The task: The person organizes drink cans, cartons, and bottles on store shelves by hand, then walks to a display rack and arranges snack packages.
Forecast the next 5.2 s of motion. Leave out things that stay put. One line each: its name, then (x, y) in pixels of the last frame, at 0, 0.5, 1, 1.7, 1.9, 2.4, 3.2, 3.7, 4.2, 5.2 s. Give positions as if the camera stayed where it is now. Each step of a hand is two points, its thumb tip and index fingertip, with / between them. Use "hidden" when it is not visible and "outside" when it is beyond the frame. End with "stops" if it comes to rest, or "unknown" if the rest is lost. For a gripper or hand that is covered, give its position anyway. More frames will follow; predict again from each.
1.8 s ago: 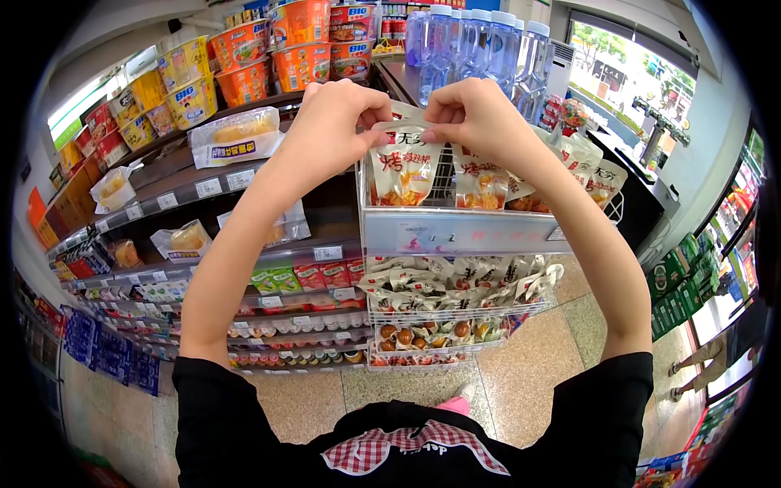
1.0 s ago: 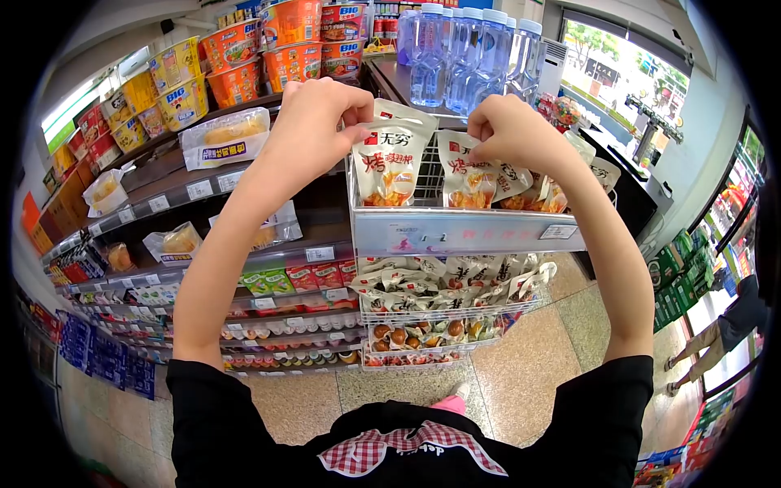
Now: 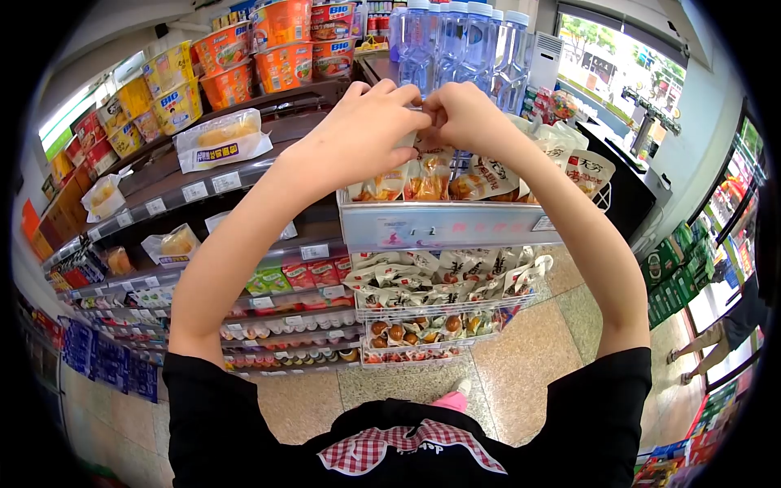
cream chicken wing snack pouch: (428, 172) hidden hidden (436, 185) (441, 184) (430, 178) (435, 162) hidden hidden hidden
cream chicken wing snack pouch: (484, 179) (484, 179) (484, 179) (484, 169) (485, 159) (478, 162) (496, 157) (440, 157) (439, 164) (444, 165)
left hand: (401, 151)/(414, 131) (437, 179)/(437, 185) (434, 181)/(437, 187) (417, 170)/(422, 172) (410, 172)/(416, 177) (414, 136)/(421, 134) (426, 115)/(442, 114) (420, 110)/(435, 105) (424, 106)/(424, 95) (418, 117)/(418, 117)
right hand: (429, 143)/(434, 128) (444, 124)/(448, 116) (439, 127)/(439, 110) (498, 156)/(512, 144) (498, 141)/(508, 133) (493, 145)/(494, 135) (511, 122)/(507, 115) (458, 125)/(454, 114) (447, 140)/(445, 129) (546, 140)/(537, 123)

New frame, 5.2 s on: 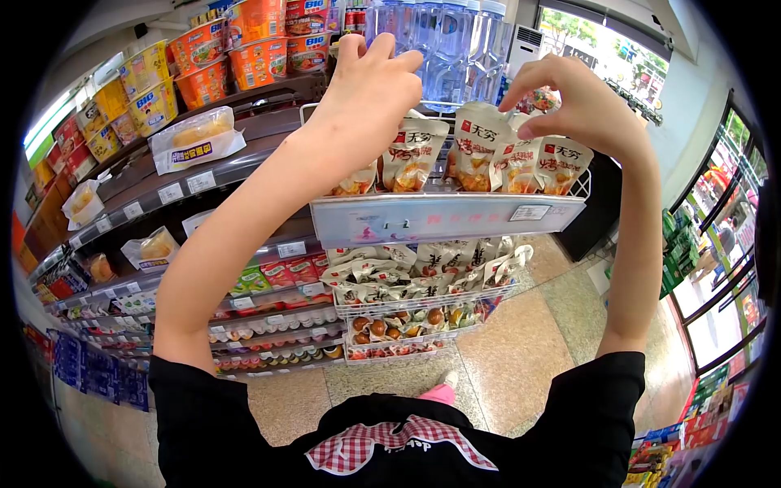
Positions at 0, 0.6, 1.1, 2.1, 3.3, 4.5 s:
cream chicken wing snack pouch: (517, 166) (509, 153) (516, 162) (471, 99) (412, 153) (408, 153)
left hand: (389, 108)/(389, 108) (382, 119)/(382, 116) (383, 119)/(382, 117) (381, 116)/(383, 115) (394, 105)/(396, 104) (403, 114)/(420, 100)
right hand: (522, 128)/(513, 110) (511, 110)/(518, 104) (512, 131)/(514, 128) (519, 78)/(520, 65) (436, 128)/(436, 118) (435, 130)/(421, 99)

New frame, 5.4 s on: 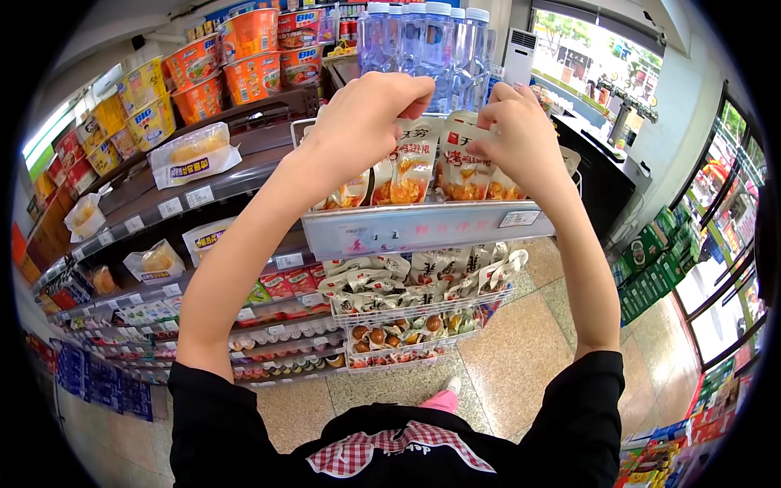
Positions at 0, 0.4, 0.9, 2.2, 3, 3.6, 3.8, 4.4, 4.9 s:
cream chicken wing snack pouch: (465, 159) (484, 118) (437, 156) (473, 149) (472, 150) (470, 149) (468, 148) hidden hidden
cream chicken wing snack pouch: hidden hidden hidden (473, 166) (470, 153) (494, 135) (491, 116) (461, 145) (450, 160)
left hand: (394, 126)/(400, 106) (388, 125)/(391, 104) (386, 127)/(394, 107) (422, 125)/(429, 110) (418, 116)/(427, 109) (418, 112)/(424, 108) (413, 111)/(422, 106) (418, 113)/(424, 103) (427, 111)/(426, 98)
right hand: (474, 143)/(489, 125) (511, 91)/(519, 86) (461, 124)/(467, 114) (453, 119)/(452, 113) (489, 120)/(492, 112) (514, 100)/(508, 99) (508, 76)/(500, 75) (478, 106)/(467, 99) (461, 117)/(449, 117)

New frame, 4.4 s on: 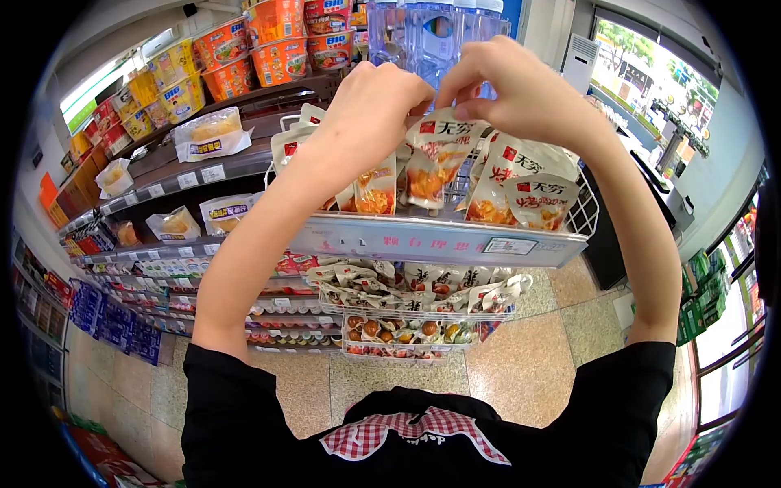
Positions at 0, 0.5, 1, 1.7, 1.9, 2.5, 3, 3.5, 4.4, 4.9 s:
cream chicken wing snack pouch: (437, 156) (429, 171) (431, 172) (430, 167) (430, 168) (428, 167) hidden hidden hidden hidden
cream chicken wing snack pouch: (541, 201) (541, 201) (541, 201) (546, 182) (561, 142) (527, 95) (428, 173) (416, 171) (441, 185) (440, 185)
left hand: (403, 115)/(412, 104) (406, 114)/(406, 100) (403, 124)/(402, 118) (401, 116)/(399, 119) (401, 119)/(398, 117) (395, 114)/(396, 120) (393, 121)/(395, 115) (391, 110)/(380, 101) (453, 151)/(459, 134) (444, 146)/(454, 127)
right hand: (463, 111)/(449, 103) (449, 122)/(436, 122) (449, 126)/(452, 110) (564, 159)/(565, 140) (580, 115)/(594, 104) (564, 66)/(588, 64) (448, 149)/(477, 141) (433, 148)/(447, 138) (528, 156)/(539, 145) (518, 156)/(517, 141)

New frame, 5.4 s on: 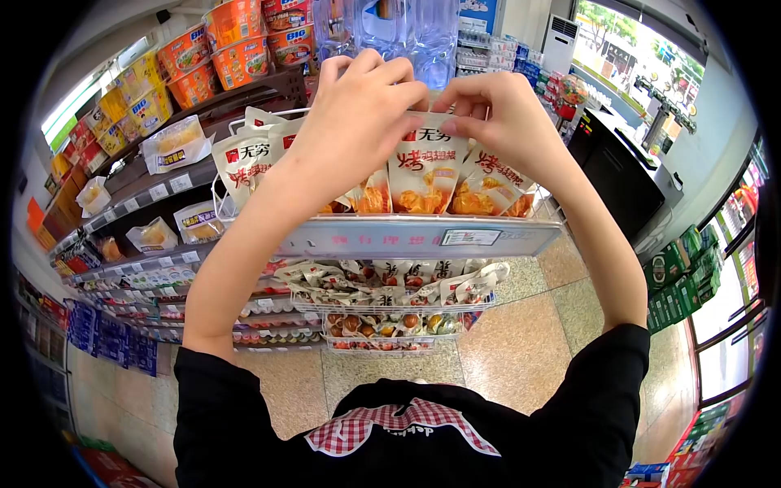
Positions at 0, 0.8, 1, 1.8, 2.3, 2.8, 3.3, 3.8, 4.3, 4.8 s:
cream chicken wing snack pouch: (426, 165) (420, 161) (417, 160) (416, 160) (420, 162) (359, 170) stops
cream chicken wing snack pouch: (488, 181) (488, 181) (488, 181) (481, 158) (445, 126) (415, 161) (431, 161) (429, 161) (421, 162) (414, 161)
left hand: (409, 118)/(412, 103) (397, 113)/(397, 108) (393, 112)/(393, 108) (392, 118)/(390, 111) (398, 116)/(396, 110) (389, 109)/(380, 103) (349, 113)/(330, 108) (342, 123)/(325, 118) (350, 115)/(345, 105) (347, 127)/(332, 116)
right hand: (445, 127)/(443, 112) (445, 103)/(449, 91) (478, 104)/(494, 86) (502, 127)/(515, 124) (444, 107)/(453, 103) (442, 105)/(442, 103) (439, 120)/(441, 104) (448, 116)/(454, 110) (421, 108)/(420, 104) (408, 110)/(407, 102)

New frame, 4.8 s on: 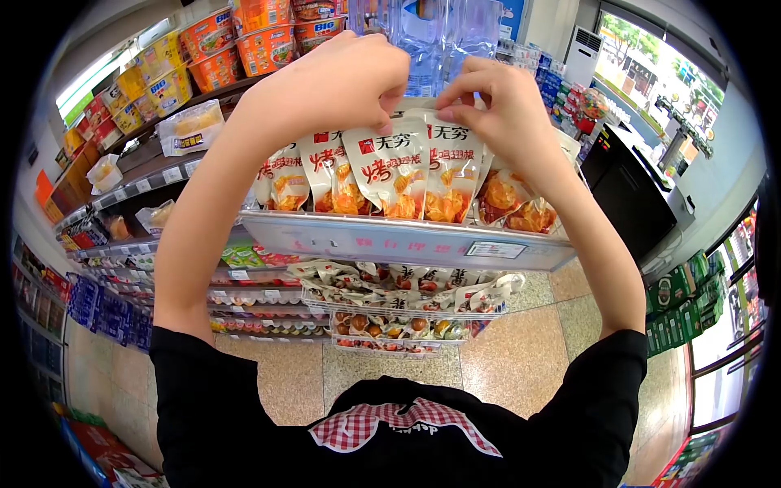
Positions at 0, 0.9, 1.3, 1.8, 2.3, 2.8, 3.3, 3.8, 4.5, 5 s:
cream chicken wing snack pouch: (390, 167) (423, 208) stops
cream chicken wing snack pouch: (450, 170) (477, 187) (479, 185) (472, 176) (470, 199) stops
cream chicken wing snack pouch: (504, 192) (526, 172) (532, 170) (516, 176) (505, 185) stops
cream chicken wing snack pouch: (533, 212) (533, 212) (533, 212) (533, 212) (533, 212) (547, 188) (543, 187) (554, 188) (551, 188) (550, 178)
left hand: (381, 127)/(367, 113) (483, 145)/(505, 125) (480, 144)/(495, 129) (465, 136)/(467, 116) (492, 137)/(495, 124) (488, 131)/(496, 122) (486, 130)/(494, 123) (487, 130)/(494, 125) (504, 136)/(503, 126) (500, 132)/(503, 131)
right hand: (446, 115)/(445, 107) (555, 152)/(570, 151) (555, 146)/(559, 132) (525, 142)/(520, 133) (511, 145)/(513, 137) (566, 151)/(568, 143) (563, 164)/(567, 150) (569, 170)/(572, 150) (536, 145)/(518, 138) (568, 143)/(572, 135)

